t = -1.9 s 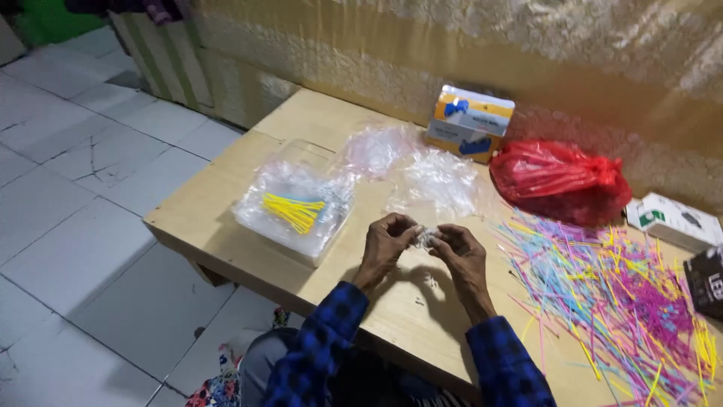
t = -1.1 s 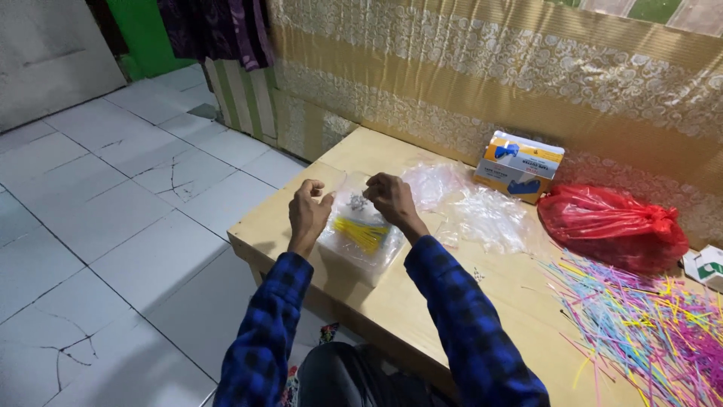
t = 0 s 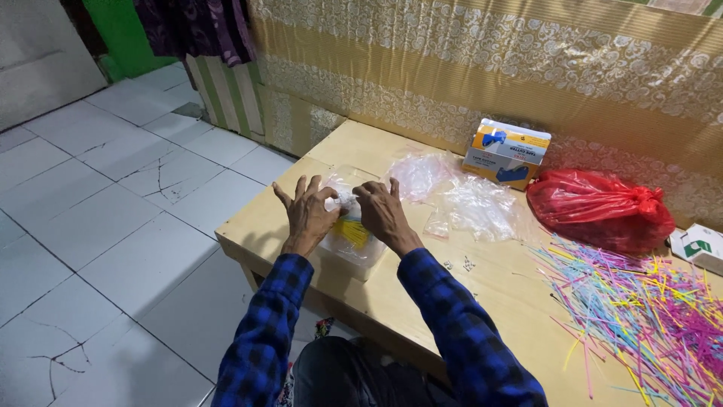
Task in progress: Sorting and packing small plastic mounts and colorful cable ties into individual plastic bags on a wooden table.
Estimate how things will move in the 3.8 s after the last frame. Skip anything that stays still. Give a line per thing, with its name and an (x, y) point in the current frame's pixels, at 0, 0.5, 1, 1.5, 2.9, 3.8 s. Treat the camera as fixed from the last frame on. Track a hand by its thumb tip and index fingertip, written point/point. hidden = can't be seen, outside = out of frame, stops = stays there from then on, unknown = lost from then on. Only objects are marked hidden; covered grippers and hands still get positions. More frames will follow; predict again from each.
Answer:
left hand: (340, 207)/(336, 198) (347, 205)/(336, 199) (367, 203)/(358, 192) (453, 252)/(453, 244) (484, 233)/(489, 232) (490, 235)/(491, 231)
right hand: (359, 200)/(353, 193) (367, 209)/(351, 197) (378, 202)/(374, 189) (480, 230)/(478, 224) (486, 250)/(491, 234) (497, 230)/(494, 229)

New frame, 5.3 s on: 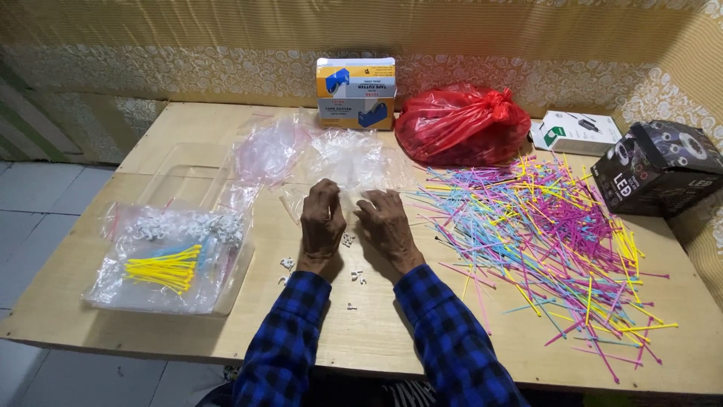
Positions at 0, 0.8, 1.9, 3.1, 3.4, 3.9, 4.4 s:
clear zip bag: (349, 175) (350, 179) (351, 202) (453, 257) (459, 253) (457, 260) (440, 269)
left hand: (337, 192)/(340, 194) (352, 207)/(353, 203) (338, 214)/(338, 214) (446, 244)/(442, 242) (458, 238)/(455, 237) (455, 243)/(448, 242) (426, 250)/(423, 249)
right hand: (357, 219)/(357, 208) (365, 211)/(357, 191) (355, 218)/(357, 207) (555, 244)/(545, 222) (560, 232)/(546, 225) (542, 221)/(537, 215) (485, 238)/(484, 234)

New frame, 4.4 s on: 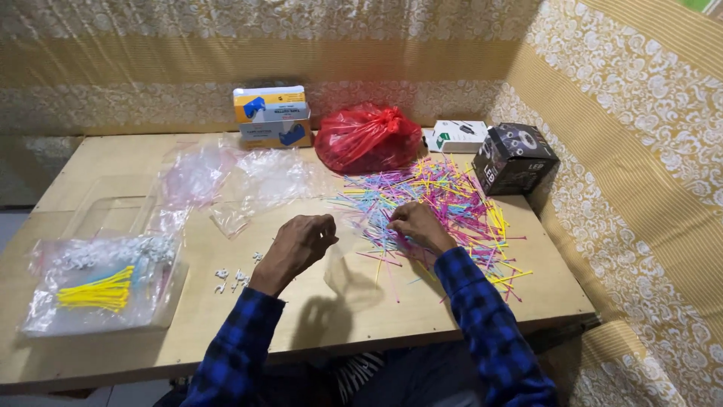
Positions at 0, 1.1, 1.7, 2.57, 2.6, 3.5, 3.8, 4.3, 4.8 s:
pink cable tie: (391, 222) (369, 208) (336, 245) (338, 249) (338, 249) hidden hidden hidden hidden
pink cable tie: hidden hidden hidden (409, 209) (408, 207) (340, 245) hidden hidden hidden
right hand: (388, 225)/(389, 223) (377, 198)/(381, 194) (388, 237)/(384, 230) (401, 217)/(402, 213) (401, 215)/(401, 212) (344, 223)/(344, 222) (389, 215)/(389, 208) (439, 221)/(436, 219) (434, 216)/(432, 216)

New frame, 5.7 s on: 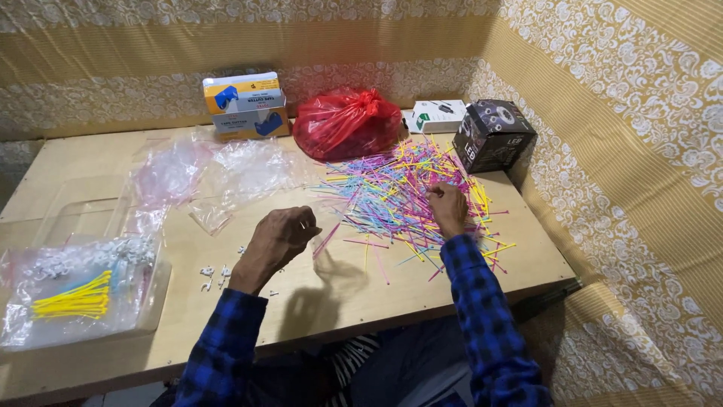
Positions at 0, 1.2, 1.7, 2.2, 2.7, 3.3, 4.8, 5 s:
clear zip bag: (338, 237) (327, 238) stops
pink cable tie: (430, 192) (317, 239) hidden hidden hidden hidden hidden hidden
pink cable tie: hidden (361, 242) (361, 242) (358, 238) (367, 224) (340, 205) (319, 240) hidden
right hand: (428, 196)/(428, 192) (371, 217)/(368, 210) (367, 244)/(361, 232) (367, 243)/(366, 238) (371, 225)/(366, 218) (354, 203)/(347, 201) (353, 211)/(353, 211) (348, 210)/(348, 211)

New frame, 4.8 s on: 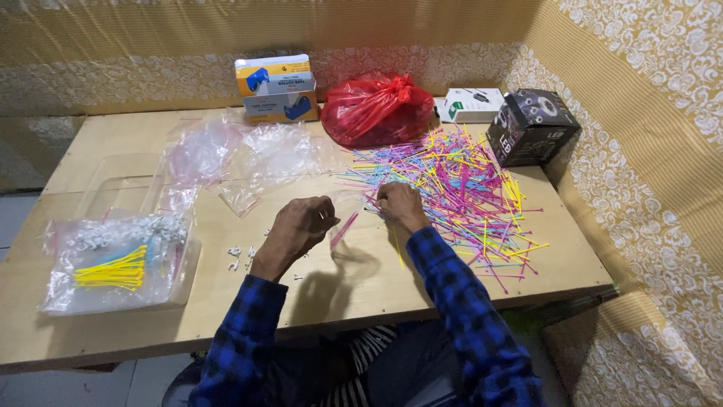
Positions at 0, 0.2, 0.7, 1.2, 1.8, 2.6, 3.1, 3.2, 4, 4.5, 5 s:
clear zip bag: (355, 227) (349, 227) (358, 226) (361, 225) (367, 225) stops
pink cable tie: hidden (370, 197) (393, 179) (391, 185) (357, 223) hidden hidden hidden hidden hidden hidden
left hand: (335, 224)/(331, 221) (332, 222)/(326, 221) (338, 221)/(334, 218) (341, 220)/(340, 216) (348, 218)/(344, 217) (353, 220)/(349, 217) stops
right hand: (378, 200)/(378, 200) (373, 199)/(372, 200) (392, 189)/(392, 176) (406, 172)/(409, 168) (421, 191)/(419, 186) (462, 192)/(458, 187) (441, 206)/(440, 205) (445, 210)/(442, 209) (432, 196)/(428, 191) (429, 193)/(423, 187) (437, 184)/(436, 178)

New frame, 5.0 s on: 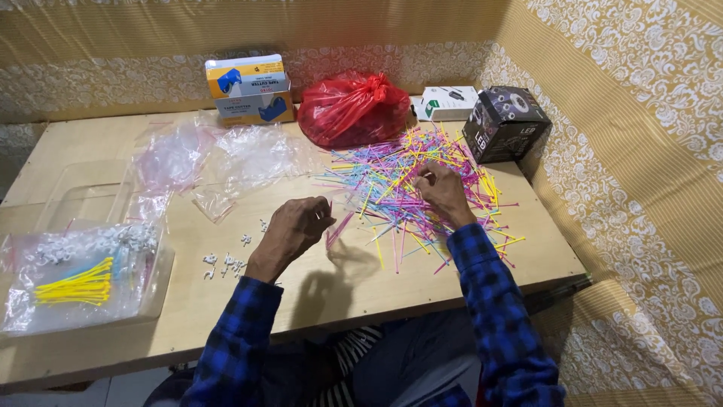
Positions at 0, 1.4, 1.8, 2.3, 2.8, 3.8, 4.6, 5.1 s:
pink cable tie: (423, 172) (394, 185) (348, 195) (336, 225) hidden hidden hidden hidden
right hand: (414, 182)/(413, 176) (402, 180)/(403, 173) (354, 187)/(354, 181) (400, 195)/(402, 190) (423, 209)/(419, 205) (413, 201)/(411, 198) (390, 207)/(394, 209) (389, 199)/(388, 195)

